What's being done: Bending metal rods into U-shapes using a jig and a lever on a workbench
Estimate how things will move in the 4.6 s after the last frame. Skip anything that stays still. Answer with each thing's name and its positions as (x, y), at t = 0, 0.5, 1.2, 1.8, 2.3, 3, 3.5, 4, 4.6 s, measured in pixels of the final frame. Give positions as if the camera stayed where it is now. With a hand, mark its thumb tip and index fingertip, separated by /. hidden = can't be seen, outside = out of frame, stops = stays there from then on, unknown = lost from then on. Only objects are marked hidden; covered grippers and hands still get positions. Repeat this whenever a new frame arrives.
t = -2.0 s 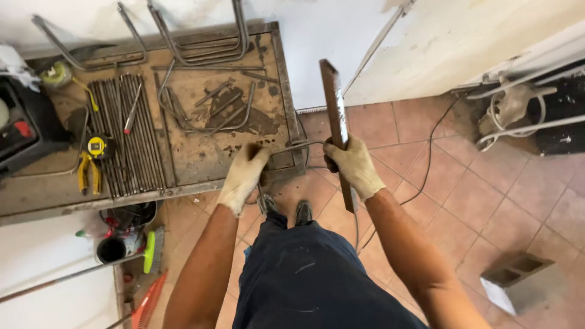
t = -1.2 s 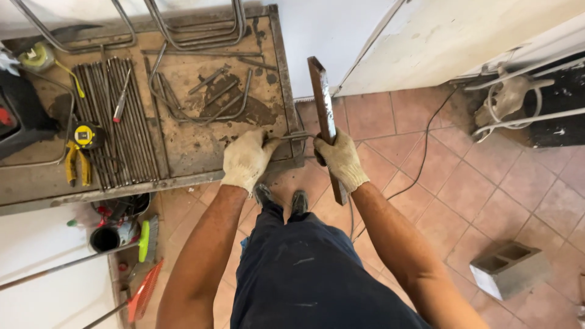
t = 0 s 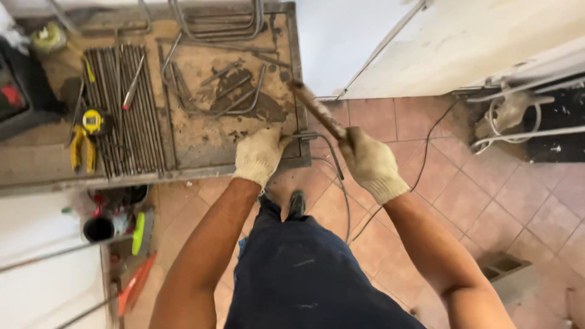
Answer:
rusty flat metal lever bar: (336, 131) (381, 253) (346, 211) (328, 217) (339, 246) (334, 215) (330, 217) (338, 225) (356, 190)
left hand: (288, 139)/(277, 145) (292, 138)/(277, 140) (292, 138)/(276, 144) (290, 139)/(276, 142) (290, 139)/(277, 139) (289, 138)/(273, 143) (293, 140)/(275, 141) (291, 139)/(280, 140) (249, 167)/(257, 155)
right hand: (340, 143)/(349, 139) (376, 236)/(368, 250) (342, 190)/(335, 200) (326, 196)/(319, 206) (336, 228)/(330, 233) (333, 194)/(325, 204) (329, 197)/(321, 205) (335, 207)/(326, 214) (344, 197)/(344, 185)

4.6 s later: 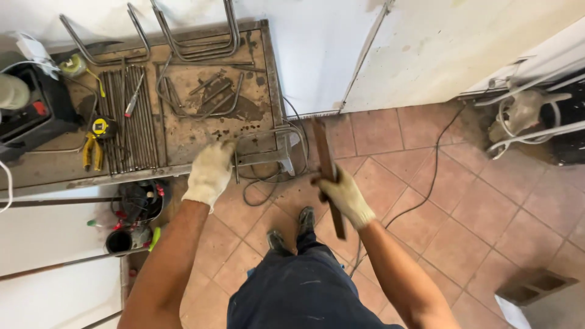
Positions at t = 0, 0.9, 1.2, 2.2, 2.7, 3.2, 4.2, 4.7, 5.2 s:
rusty flat metal lever bar: (329, 179) (277, 129) (221, 136) (208, 124) stops
U-shaped metal rod: (267, 133) (194, 112) (178, 94) (206, 55) (206, 56) (208, 57) stops
U-shaped metal rod: (176, 108) (176, 108) (176, 108) (176, 108) (176, 108) (176, 108) (176, 108) (176, 108) (171, 95)
left hand: (225, 159)/(234, 149) (158, 97)/(174, 112) (130, 78)/(144, 91) (177, 50)/(171, 58) (173, 50)/(165, 54) (177, 53)/(169, 59) (166, 52)/(160, 62) (157, 86)/(155, 90) (141, 87)/(155, 82)
right hand: (313, 183)/(316, 173) (259, 126)/(270, 119) (215, 151)/(210, 134) (228, 47)/(241, 51) (229, 51)/(242, 52) (237, 45)/(249, 40) (231, 44)/(244, 41) (219, 106)/(239, 101) (217, 91)/(222, 89)

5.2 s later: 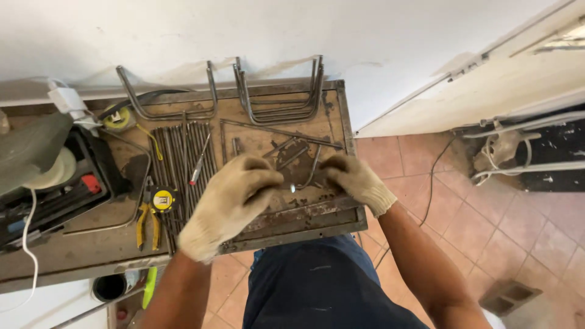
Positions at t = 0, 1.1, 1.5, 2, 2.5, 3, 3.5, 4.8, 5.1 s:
rusty flat metal lever bar: (313, 209) (369, 211) (403, 197) (396, 193) (421, 205) (411, 220) (405, 210) outside (435, 299)
U-shaped metal rod: (285, 186) (330, 247) (367, 219) (370, 210) (368, 211) (369, 207) (369, 208) (359, 206) (363, 210)
left hand: (270, 190)/(281, 180) (308, 264)/(304, 253) (355, 224)/(346, 217) (366, 210)/(356, 209) (371, 209)/(357, 211) (368, 207)/(353, 210) (370, 204)/(355, 208) (340, 204)/(324, 214) (350, 210)/(330, 216)
right hand: (323, 175)/(319, 167) (366, 229)/(370, 206) (393, 223)/(391, 210) (386, 213)/(383, 207) (415, 223)/(418, 197) (415, 235)/(411, 208) (411, 226)/(411, 200) (466, 319)/(455, 328) (432, 294)/(419, 288)

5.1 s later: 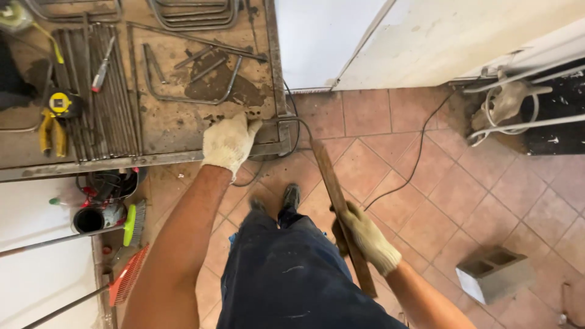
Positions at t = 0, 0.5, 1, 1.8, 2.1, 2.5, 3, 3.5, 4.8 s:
rusty flat metal lever bar: (344, 218) (324, 199) (324, 200) (305, 196) (313, 204) (356, 233) (342, 137) (316, 121) (318, 119)
left hand: (259, 122)/(242, 131) (259, 121)/(242, 130) (260, 121)/(242, 129) (260, 120)/(241, 131) (259, 120)/(240, 132) (254, 118)/(240, 126) (222, 145)/(222, 137) (247, 151)/(248, 120) (276, 116)/(272, 118)
right hand: (337, 210)/(333, 208) (320, 187)/(318, 186) (320, 188)/(317, 185) (304, 187)/(298, 193) (307, 193)/(305, 195) (337, 246)/(342, 235) (329, 146)/(337, 136) (298, 121)/(297, 116) (303, 124)/(308, 123)

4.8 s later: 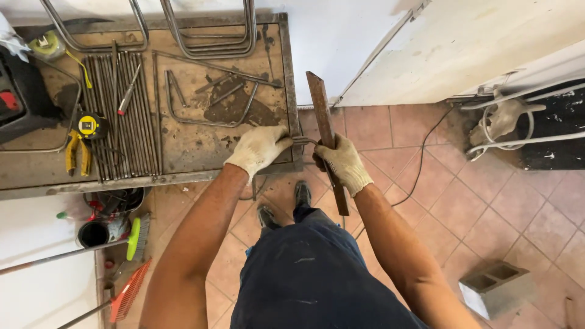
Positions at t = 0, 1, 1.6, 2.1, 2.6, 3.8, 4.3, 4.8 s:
rusty flat metal lever bar: (328, 143) (327, 132) (368, 208) (375, 261) (341, 218) (326, 219) (388, 212) (334, 150)
U-shaped metal rod: (288, 141) (285, 144) (283, 140) (285, 142) (282, 142) (277, 138) (289, 142) (295, 143)
left hand: (290, 141)/(285, 142) (292, 144)/(285, 146) (271, 137)/(262, 147) (278, 138)/(262, 149) (284, 141)/(264, 150) (272, 137)/(253, 146) (283, 143)/(267, 153) (288, 143)/(273, 152)
right hand: (314, 148)/(318, 147) (329, 150)/(339, 143) (362, 203)/(360, 200) (364, 241)/(360, 251) (335, 199)/(327, 201) (321, 200)/(314, 205) (376, 227)/(378, 191) (349, 172)/(334, 147)

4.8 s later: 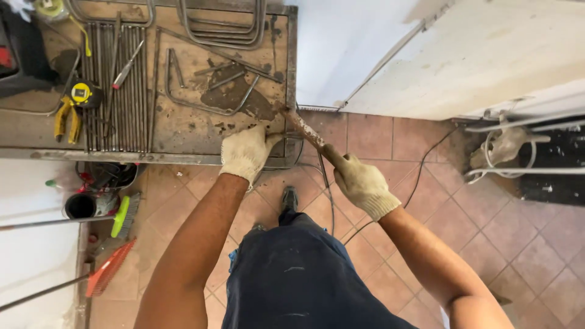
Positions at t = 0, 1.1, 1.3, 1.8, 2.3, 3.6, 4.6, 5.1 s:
rusty flat metal lever bar: (324, 149) (363, 204) (355, 284) (329, 221) (322, 221) (341, 260) (328, 157) (329, 150)
left hand: (278, 136)/(262, 143) (279, 137)/(263, 143) (281, 137)/(263, 135) (282, 136)/(259, 142) (281, 137)/(260, 141) (253, 157)/(245, 157) (299, 136)/(287, 131) (293, 127)/(283, 131)
right hand: (336, 173)/(324, 146) (362, 208)/(362, 188) (352, 274)/(343, 275) (327, 214)/(322, 207) (318, 212)/(313, 211) (337, 255)/(333, 247) (317, 165)/(320, 161) (313, 163)/(318, 154)

